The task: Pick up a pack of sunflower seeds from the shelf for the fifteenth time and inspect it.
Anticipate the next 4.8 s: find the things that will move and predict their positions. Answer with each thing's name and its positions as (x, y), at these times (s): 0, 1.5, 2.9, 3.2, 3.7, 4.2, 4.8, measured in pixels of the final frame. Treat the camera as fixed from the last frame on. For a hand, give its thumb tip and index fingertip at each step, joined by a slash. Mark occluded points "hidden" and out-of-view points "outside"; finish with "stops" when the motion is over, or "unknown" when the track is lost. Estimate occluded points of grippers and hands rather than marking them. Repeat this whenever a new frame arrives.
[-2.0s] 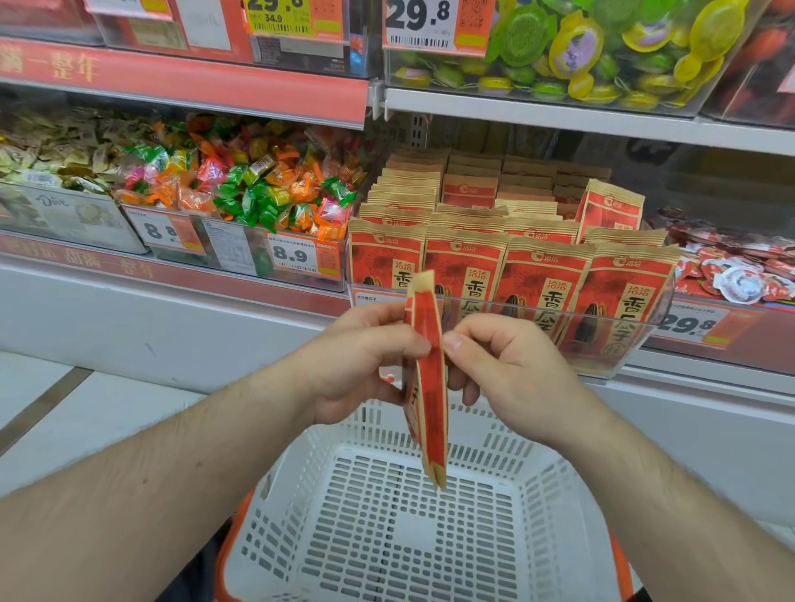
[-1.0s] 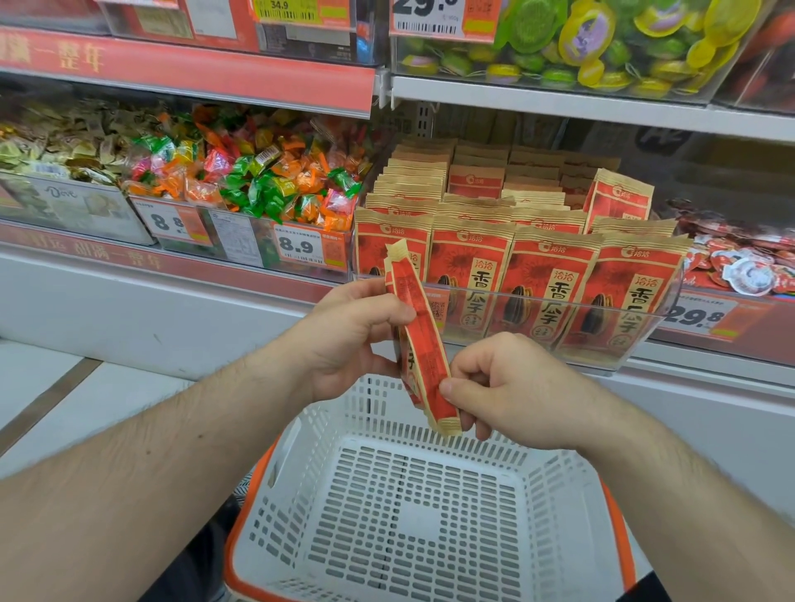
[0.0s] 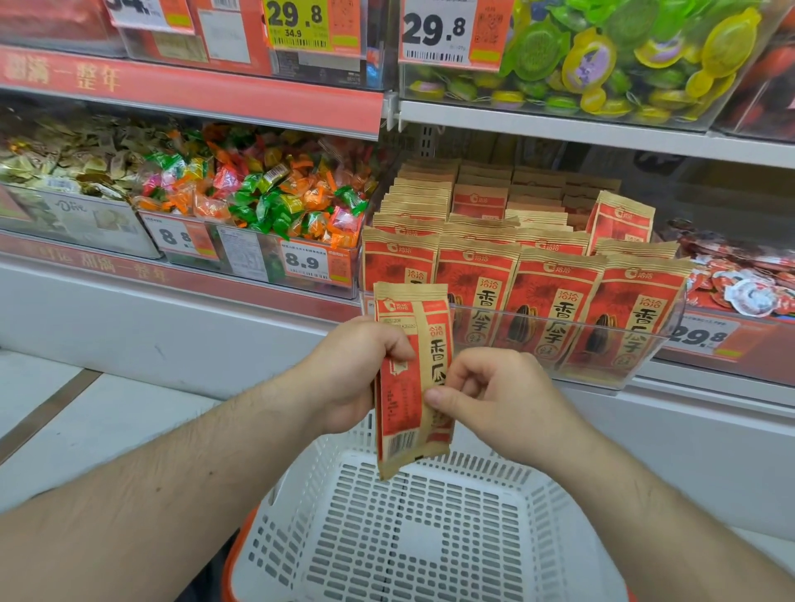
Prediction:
red and tan sunflower seed pack: (414, 376) (443, 363) (445, 333) (442, 329) (427, 338) (439, 401) (440, 383)
left hand: (406, 359)/(437, 340) (434, 340)/(443, 328) (427, 332)/(450, 327) (437, 342)/(442, 325) (458, 366)/(445, 326) (454, 365)/(470, 361) (448, 343)/(456, 349)
right hand: (421, 392)/(452, 402) (478, 324)/(481, 354) (468, 358)/(445, 344) (448, 366)/(452, 344) (413, 411)/(439, 374) (457, 347)/(462, 384) (449, 354)/(460, 389)

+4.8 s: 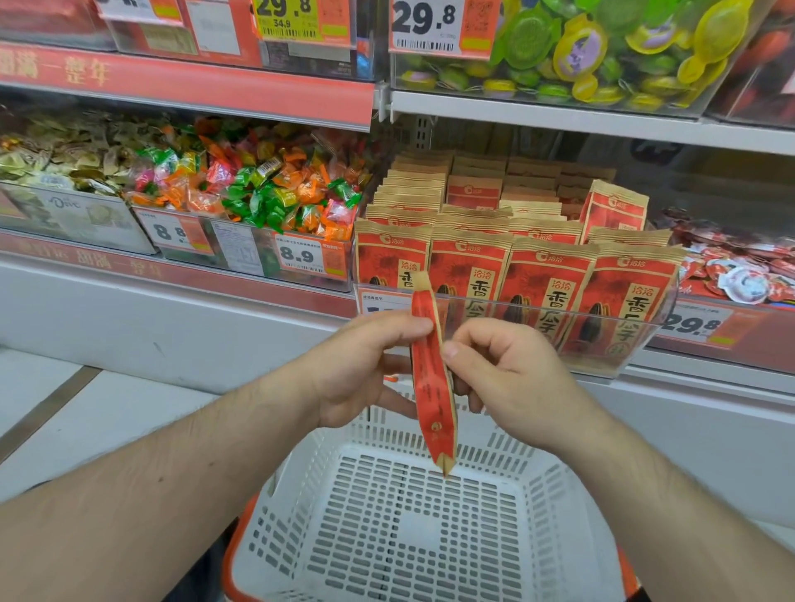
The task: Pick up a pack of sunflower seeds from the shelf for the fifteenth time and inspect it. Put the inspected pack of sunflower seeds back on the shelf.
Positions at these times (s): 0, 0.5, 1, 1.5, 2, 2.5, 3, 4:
red and tan sunflower seed pack: (432, 372) (417, 344) (423, 355) (433, 353) (434, 361) (497, 254) (560, 91) (471, 212)
left hand: (440, 332)/(449, 338) (404, 297)/(410, 313) (419, 324)/(435, 317) (407, 297)/(431, 300) (425, 297)/(443, 299) (416, 224)/(433, 230) (494, 227)/(470, 164) (475, 256)/(469, 220)
right hand: (441, 343)/(453, 378) (445, 406)/(469, 429) (431, 386)/(456, 385) (422, 365)/(429, 343) (447, 345)/(446, 336) (530, 257)/(515, 262) (585, 105)/(568, 116) (498, 189)/(504, 169)

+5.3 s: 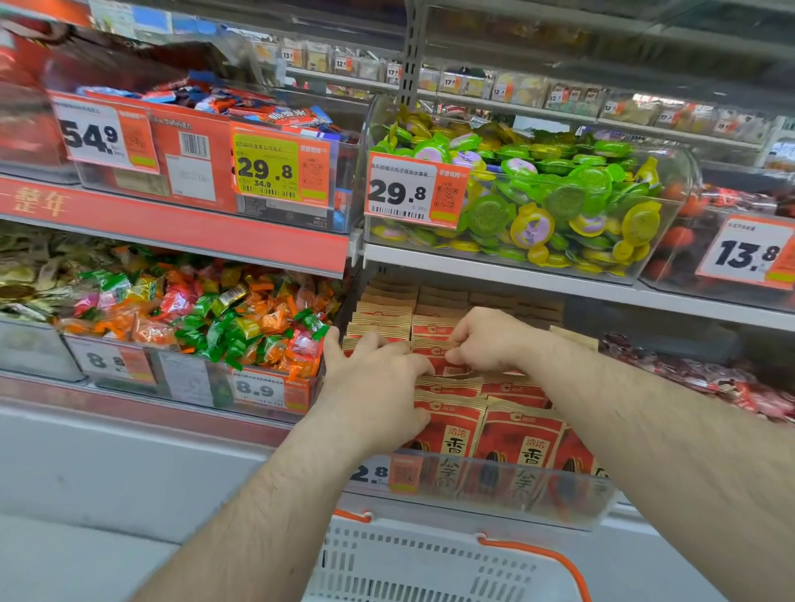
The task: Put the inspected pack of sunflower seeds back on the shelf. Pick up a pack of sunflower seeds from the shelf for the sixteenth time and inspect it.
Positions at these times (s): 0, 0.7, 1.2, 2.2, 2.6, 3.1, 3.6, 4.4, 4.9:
red and tan sunflower seed pack: (437, 341) (480, 291) (430, 466) (436, 552) (437, 542) (437, 535) (442, 529) (421, 530) (434, 593)
left hand: (435, 402)/(436, 357) (447, 366)/(413, 307) (436, 392)/(447, 390) (416, 512)/(438, 522) (417, 514)/(439, 512) (422, 522)/(431, 513) (422, 526)/(429, 510) (448, 549)/(431, 501) outside/(460, 547)
right hand: (440, 353)/(441, 352) (537, 258)/(534, 282) (447, 388)/(455, 415) (476, 486)/(462, 515) (476, 491)/(465, 515) (458, 525)/(446, 507) (461, 562)/(445, 521) outside/(428, 521) (456, 526)/(456, 561)

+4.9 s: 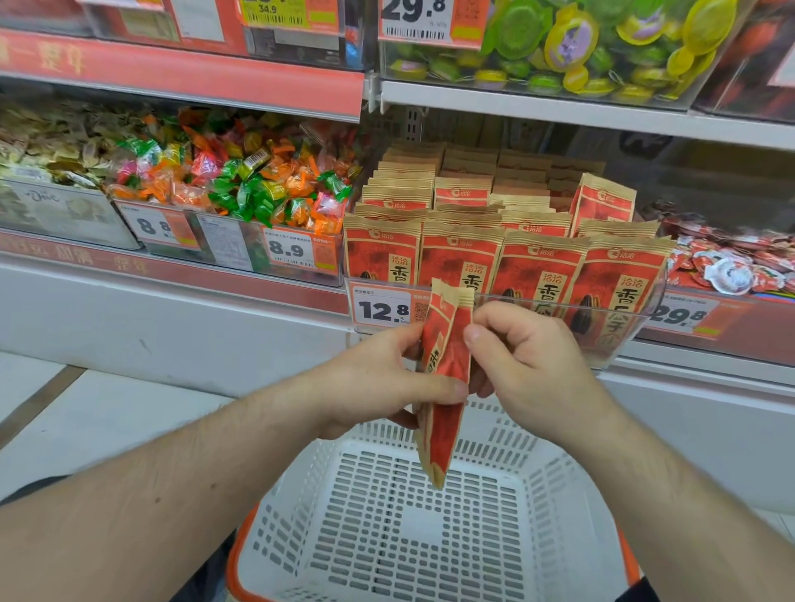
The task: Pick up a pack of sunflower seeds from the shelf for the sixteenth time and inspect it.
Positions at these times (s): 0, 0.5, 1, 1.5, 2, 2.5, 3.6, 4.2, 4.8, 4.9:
red and tan sunflower seed pack: (443, 379) (447, 396) (432, 366) (431, 360) (432, 374) (437, 372) (442, 352) (446, 343) (443, 354) (444, 354)
left hand: (474, 386)/(469, 353) (449, 347)/(472, 387) (432, 316)/(440, 350) (427, 313)/(431, 341) (427, 351)/(458, 343) (422, 326)/(453, 331) (425, 326)/(448, 321) (428, 326)/(452, 321) (422, 323)/(452, 340) (425, 322)/(455, 339)
right hand: (465, 326)/(464, 353) (464, 328)/(464, 362) (431, 422)/(464, 436) (445, 414)/(457, 439) (431, 406)/(433, 331) (437, 346)/(449, 334) (458, 350)/(441, 350) (464, 376)/(438, 360) (482, 385)/(432, 377) (475, 388)/(432, 375)

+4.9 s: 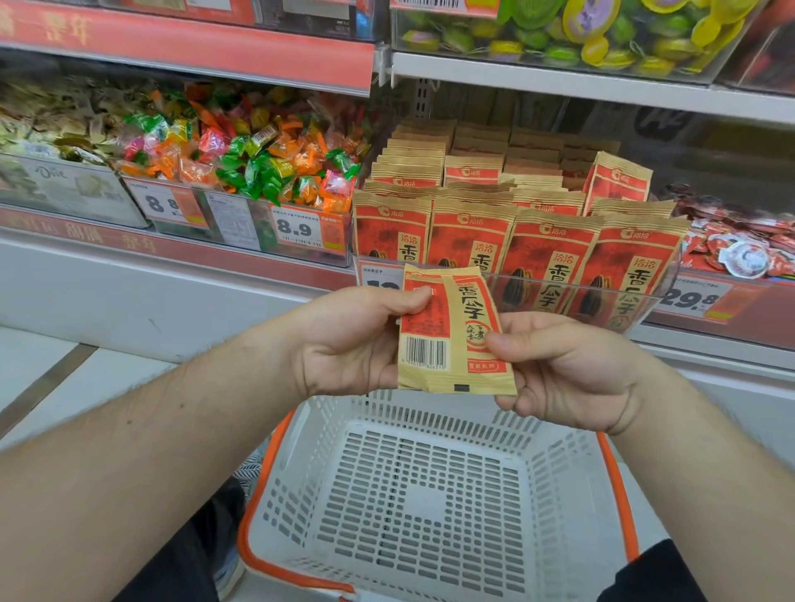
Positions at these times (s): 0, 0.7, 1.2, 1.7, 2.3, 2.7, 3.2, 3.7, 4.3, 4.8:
red and tan sunflower seed pack: (453, 330) (457, 314) (437, 301) (441, 349) (460, 377) (434, 336) (442, 345) (451, 320) (450, 336) (524, 216)
left hand: (434, 299)/(464, 318) (428, 332)/(450, 295) (475, 324)/(451, 277) (461, 342)/(461, 315) (460, 345)/(479, 353) (422, 306)/(434, 313) (427, 314)/(439, 324) (421, 315)/(455, 299) (431, 277)/(450, 290) (447, 173)/(458, 165)
right hand: (485, 362)/(441, 352) (453, 341)/(459, 328) (444, 339)/(466, 350) (461, 310)/(458, 336) (467, 305)/(462, 333) (448, 388)/(470, 404) (461, 391)/(481, 419) (430, 364)/(442, 327) (459, 324)/(460, 316) (534, 232)/(524, 223)

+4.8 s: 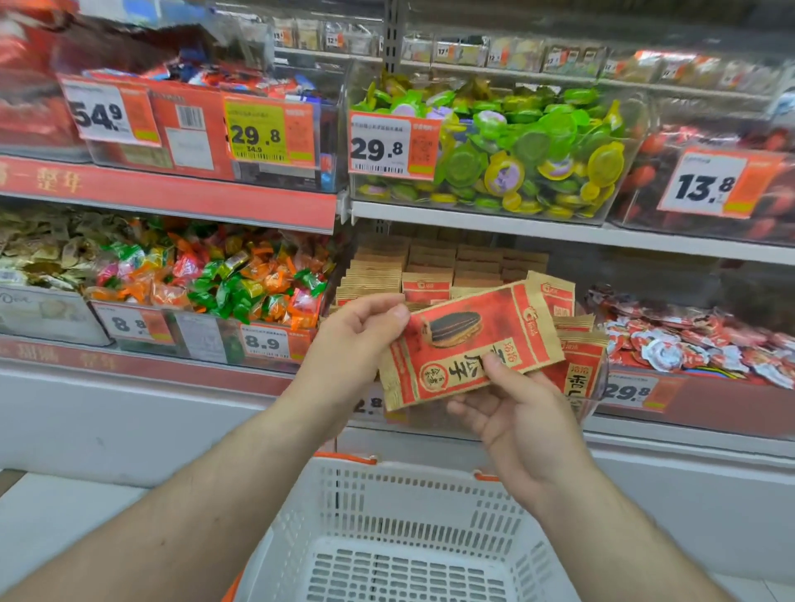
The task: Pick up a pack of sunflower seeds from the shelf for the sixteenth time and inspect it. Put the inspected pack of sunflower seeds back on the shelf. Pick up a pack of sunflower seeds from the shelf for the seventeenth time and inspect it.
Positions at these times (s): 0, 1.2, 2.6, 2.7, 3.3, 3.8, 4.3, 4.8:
red and tan sunflower seed pack: (470, 343) (439, 283) hidden hidden hidden hidden hidden hidden
red and tan sunflower seed pack: hidden hidden hidden (426, 287) (430, 273) (459, 221) (402, 396) (406, 462)
left hand: (400, 309)/(410, 301) (420, 331)/(435, 305) (413, 326)/(432, 309) (412, 323)/(433, 309) (415, 330)/(432, 306) (418, 322)/(411, 303) (396, 343)/(380, 308) (391, 443)/(394, 445)
right hand: (480, 356)/(470, 347) (451, 283)/(448, 281) (415, 283)/(428, 273) (420, 281)/(425, 280) (441, 236)/(454, 246) (524, 202)/(513, 221) (422, 332)/(432, 351) (422, 451)/(432, 449)

